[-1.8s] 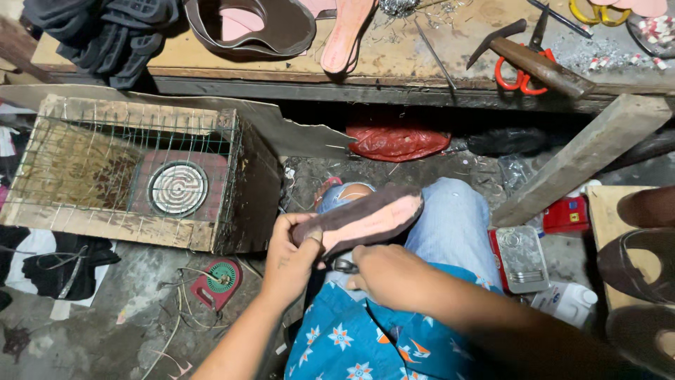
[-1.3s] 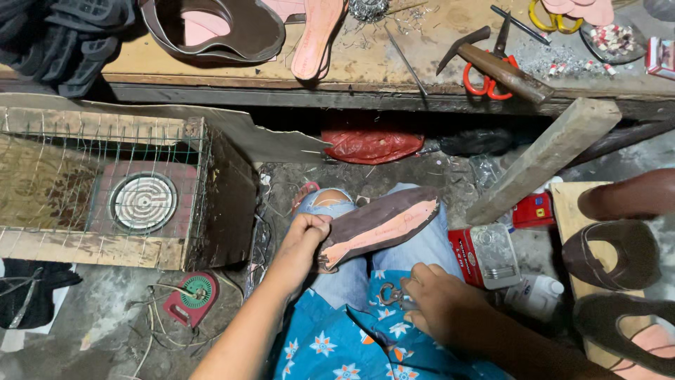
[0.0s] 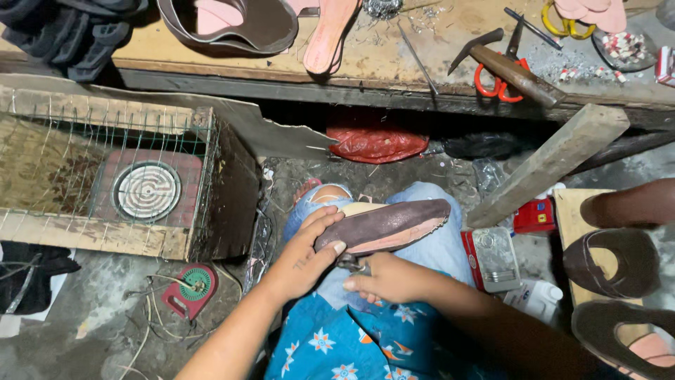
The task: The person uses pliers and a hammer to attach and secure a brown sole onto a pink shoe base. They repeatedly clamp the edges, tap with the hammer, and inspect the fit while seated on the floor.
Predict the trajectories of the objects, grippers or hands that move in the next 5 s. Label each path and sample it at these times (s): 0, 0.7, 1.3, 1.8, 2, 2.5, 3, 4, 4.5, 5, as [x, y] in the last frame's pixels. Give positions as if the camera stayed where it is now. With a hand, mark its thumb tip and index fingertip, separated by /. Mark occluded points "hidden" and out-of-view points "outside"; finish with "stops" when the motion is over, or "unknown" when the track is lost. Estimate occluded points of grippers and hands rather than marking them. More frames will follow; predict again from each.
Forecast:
brown shoe with pink insole: [384, 227] [379, 222] [381, 220] [384, 218] [390, 217] [378, 220] [327, 243] [350, 255] [356, 256] [359, 247]
metal pliers: [355, 265] [418, 298] stops
wooden-handled hammer: [504, 70] [504, 70] [452, 164] [399, 228] [387, 231] [404, 205] [498, 63] [505, 67] stops
left hand: [338, 248]/[340, 217] [335, 225]/[336, 213] [356, 252]/[341, 205] [357, 248]/[347, 204] [358, 249]/[348, 205] [358, 247]/[350, 202] [293, 208]/[303, 166] [348, 206]/[350, 187] [361, 208]/[361, 188] [363, 192]/[370, 169]
right hand: [344, 284]/[363, 290] [476, 130]/[496, 95] [444, 194]/[445, 181] [413, 265]/[418, 248] [402, 264]/[403, 241] [410, 230]/[421, 215] [484, 80]/[512, 53] [371, 211]/[371, 191] [381, 210]/[380, 193] [418, 321]/[424, 287]

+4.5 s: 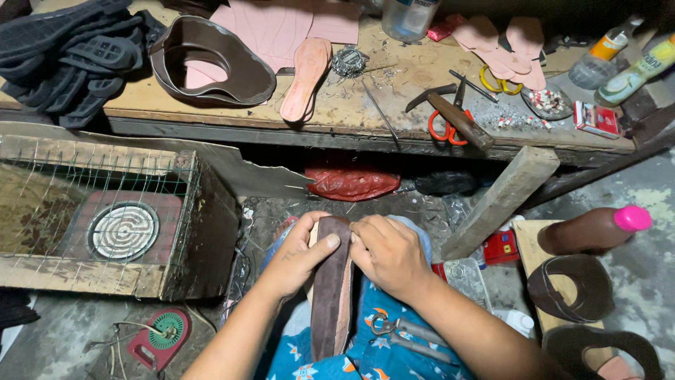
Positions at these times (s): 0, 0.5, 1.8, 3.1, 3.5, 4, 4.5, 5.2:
brown shoe with pink insole: [331, 287] [334, 279] [382, 241] [381, 235] [376, 233] [380, 234] [387, 234] [371, 271]
metal pliers: [394, 328] [391, 332] [400, 257] [401, 258] [396, 259] [397, 259] stops
left hand: [335, 241]/[335, 222] [337, 226]/[343, 205] [384, 258]/[390, 222] [385, 258]/[396, 233] [383, 253]/[389, 232] [388, 253]/[396, 234] [394, 258]/[405, 239] [384, 253]/[395, 236]
right hand: [353, 241]/[351, 225] [396, 353]/[400, 319] [413, 273]/[412, 266] [404, 274]/[406, 263] [396, 270]/[400, 260] [398, 275]/[406, 266] [409, 282]/[417, 270] [404, 286]/[405, 271]

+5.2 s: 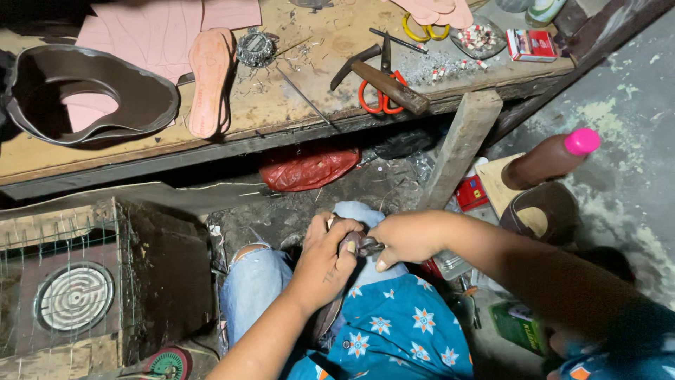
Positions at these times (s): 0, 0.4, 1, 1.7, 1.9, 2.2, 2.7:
brown shoe with pink insole: [342, 269] [345, 262] [349, 259] [346, 265] [340, 273] [337, 274] [334, 285]
metal pliers: [370, 247] [372, 252] [373, 252] [370, 251] [364, 257] stops
right hand: [381, 270]/[381, 253] [387, 260]/[393, 251] [386, 276]/[393, 263] [377, 280]/[380, 270] [372, 281]/[386, 269] [367, 273]/[372, 255] [367, 281]/[376, 279]

